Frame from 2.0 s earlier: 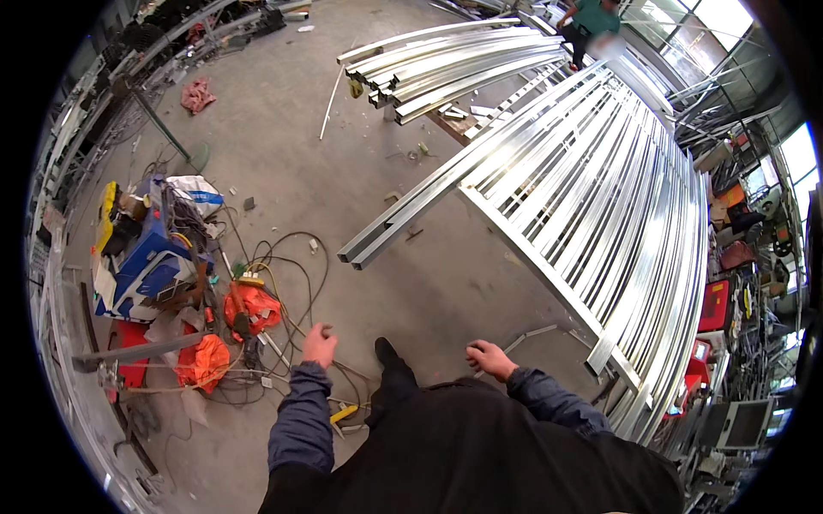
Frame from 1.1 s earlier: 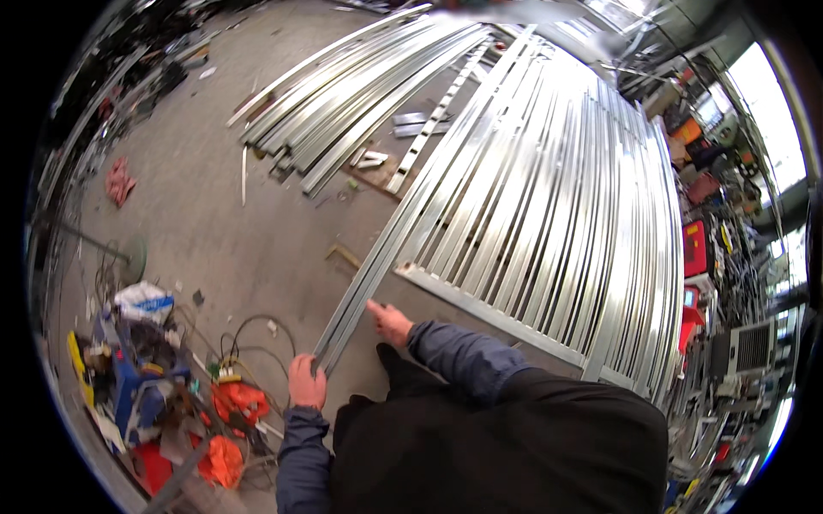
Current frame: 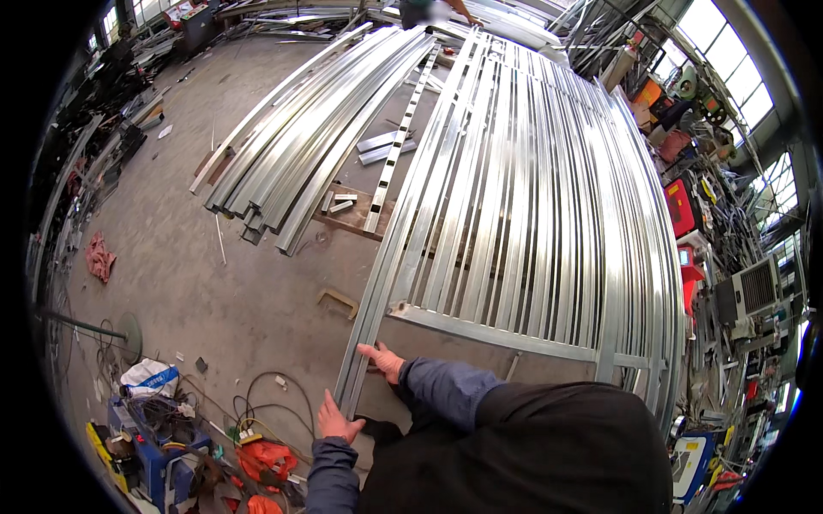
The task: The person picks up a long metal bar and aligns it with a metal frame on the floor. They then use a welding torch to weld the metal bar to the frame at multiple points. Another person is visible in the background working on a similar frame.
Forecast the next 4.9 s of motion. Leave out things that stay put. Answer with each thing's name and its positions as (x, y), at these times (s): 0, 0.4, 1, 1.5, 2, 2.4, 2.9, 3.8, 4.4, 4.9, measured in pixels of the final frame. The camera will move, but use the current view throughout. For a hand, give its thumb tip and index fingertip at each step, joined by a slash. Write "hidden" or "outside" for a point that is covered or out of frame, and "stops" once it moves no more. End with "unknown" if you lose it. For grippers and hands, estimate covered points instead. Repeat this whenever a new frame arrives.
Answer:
pair of long galvanized metal bars: (406, 212) (407, 212) (390, 250) (372, 309) (372, 310) (373, 306) (373, 312) (367, 319) (375, 299) (375, 304)
left hand: (363, 421)/(325, 390) (355, 421)/(323, 390) (358, 417)/(328, 390) (350, 403)/(328, 386) stops
right hand: (359, 346)/(367, 341) (357, 346)/(365, 342) (364, 342)/(362, 344) (367, 329)/(365, 338) (360, 326)/(362, 336) (361, 324)/(362, 336) (359, 324)/(359, 338) (391, 347)/(400, 346) (367, 322)/(377, 330) (359, 317)/(359, 331)

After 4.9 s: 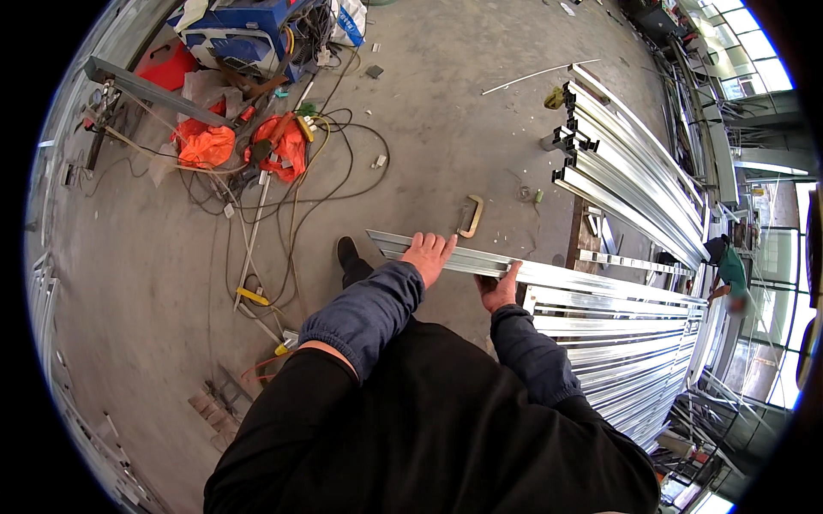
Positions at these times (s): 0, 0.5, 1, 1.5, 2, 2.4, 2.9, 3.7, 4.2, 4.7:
pair of long galvanized metal bars: (540, 275) (537, 274) (536, 273) (536, 272) (540, 271) (554, 283) (601, 293) (591, 283) stops
left hand: (437, 256)/(454, 234) (438, 256)/(456, 233) (437, 256)/(455, 232) (440, 256)/(457, 231) (367, 276)/(364, 269) (387, 248)/(377, 235) (379, 231)/(372, 239) (366, 241)/(364, 232) (363, 251)/(362, 237) (369, 258)/(368, 239)
right hand: (521, 260)/(496, 257) (521, 260)/(497, 259) (520, 259)/(495, 259) (521, 258)/(495, 259) (515, 257)/(493, 260) (511, 266)/(492, 273) (472, 275)/(490, 247) stops

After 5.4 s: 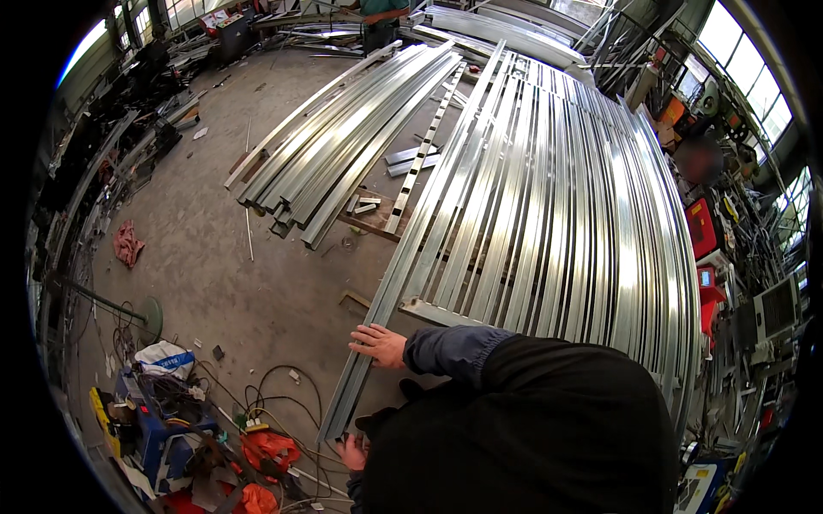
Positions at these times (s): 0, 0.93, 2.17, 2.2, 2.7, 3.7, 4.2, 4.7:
pair of long galvanized metal bars: (414, 236) (388, 289) (373, 321) (373, 319) (374, 318) (377, 311) (378, 308) (382, 304)
left hand: (352, 436)/(342, 431) (357, 428)/(352, 425) (345, 411)/(353, 422) (345, 411)/(353, 422) (338, 400)/(353, 410) (342, 378)/(354, 370) (351, 375)/(357, 357) (458, 426)/(458, 425)
right hand: (376, 365)/(350, 344) (378, 358)/(355, 339) (353, 369)/(347, 359) stops

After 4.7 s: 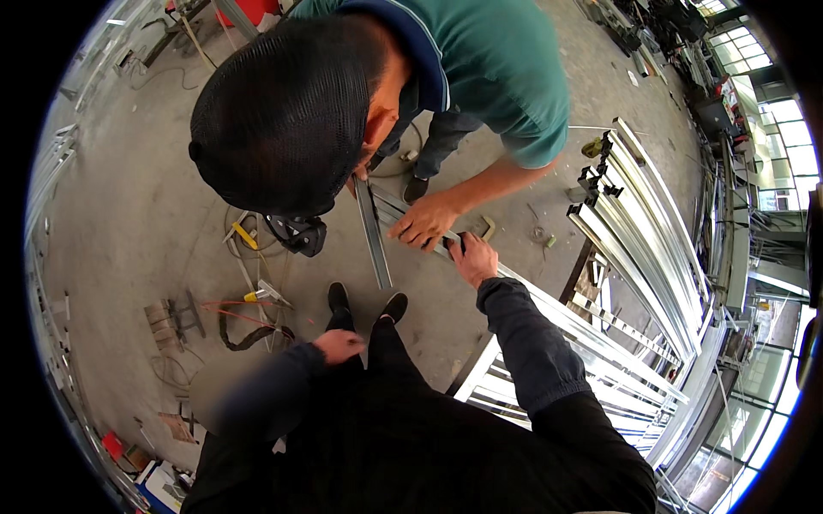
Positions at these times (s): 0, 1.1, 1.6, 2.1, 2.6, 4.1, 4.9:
pair of long galvanized metal bars: (527, 290) (528, 289) (527, 289) (534, 296) (545, 304) (534, 296) (534, 296)
left hand: (365, 348)/(361, 343) (287, 380)/(290, 378) (288, 387)/(291, 386) (291, 387)/(292, 384) (294, 386)/(296, 382) (300, 386)/(300, 385) (302, 390)/(301, 384)
right hand: (452, 242)/(461, 239) (453, 241)/(462, 238) (450, 239)/(462, 245) (451, 240)/(460, 240) (451, 253)/(461, 230) (476, 277)/(489, 247) (477, 276)/(489, 247)

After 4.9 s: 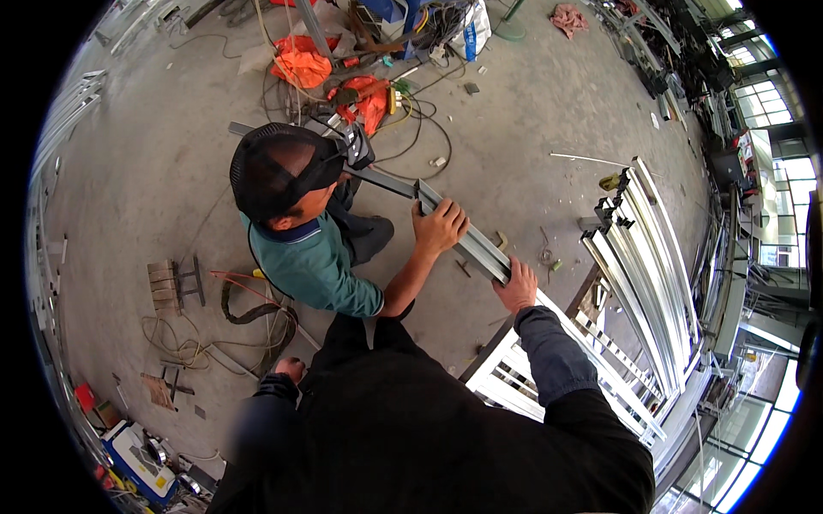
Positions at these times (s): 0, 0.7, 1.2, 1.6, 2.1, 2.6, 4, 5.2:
left hand: (303, 369)/(302, 364) (302, 367)/(302, 367) (305, 373)/(305, 371) (305, 368)/(303, 365) (307, 366)/(305, 363) (308, 362)/(307, 359) (478, 260)/(461, 262) (496, 251)/(475, 249)

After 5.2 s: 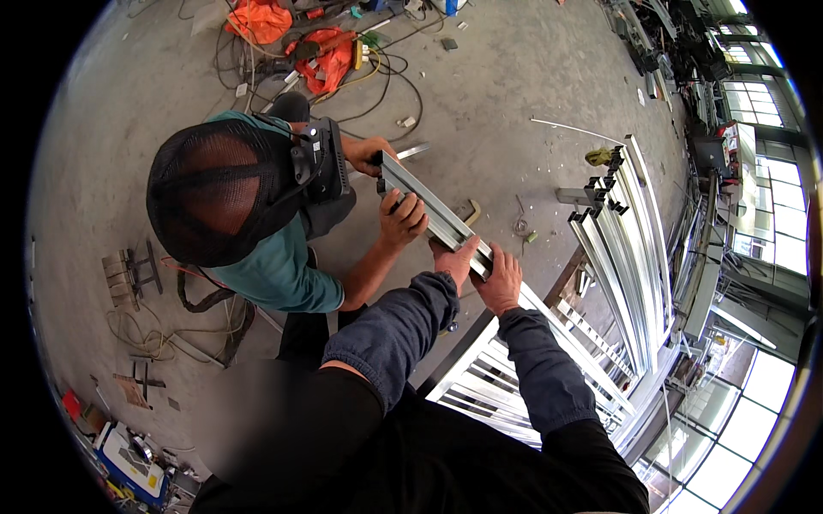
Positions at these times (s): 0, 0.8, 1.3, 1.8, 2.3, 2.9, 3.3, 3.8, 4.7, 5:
pair of long galvanized metal bars: (525, 296) (524, 295) (528, 299) (525, 299) (522, 297) (522, 295) (512, 290) (529, 296) (537, 313) (533, 309)
left hand: (475, 237)/(448, 230) (474, 238)/(454, 233) (457, 248)/(450, 239) (453, 247)/(453, 240) (456, 247)/(453, 241) (284, 359)/(285, 345) (292, 442)/(289, 438) unknown
right hand: (475, 276)/(493, 244) (474, 274)/(491, 248) (475, 275)/(493, 249) (472, 276)/(491, 247) (474, 275)/(491, 249) (475, 271)/(491, 250) (475, 268)/(494, 241) (475, 263)/(495, 241) (490, 284)/(508, 262) (484, 283)/(505, 261)

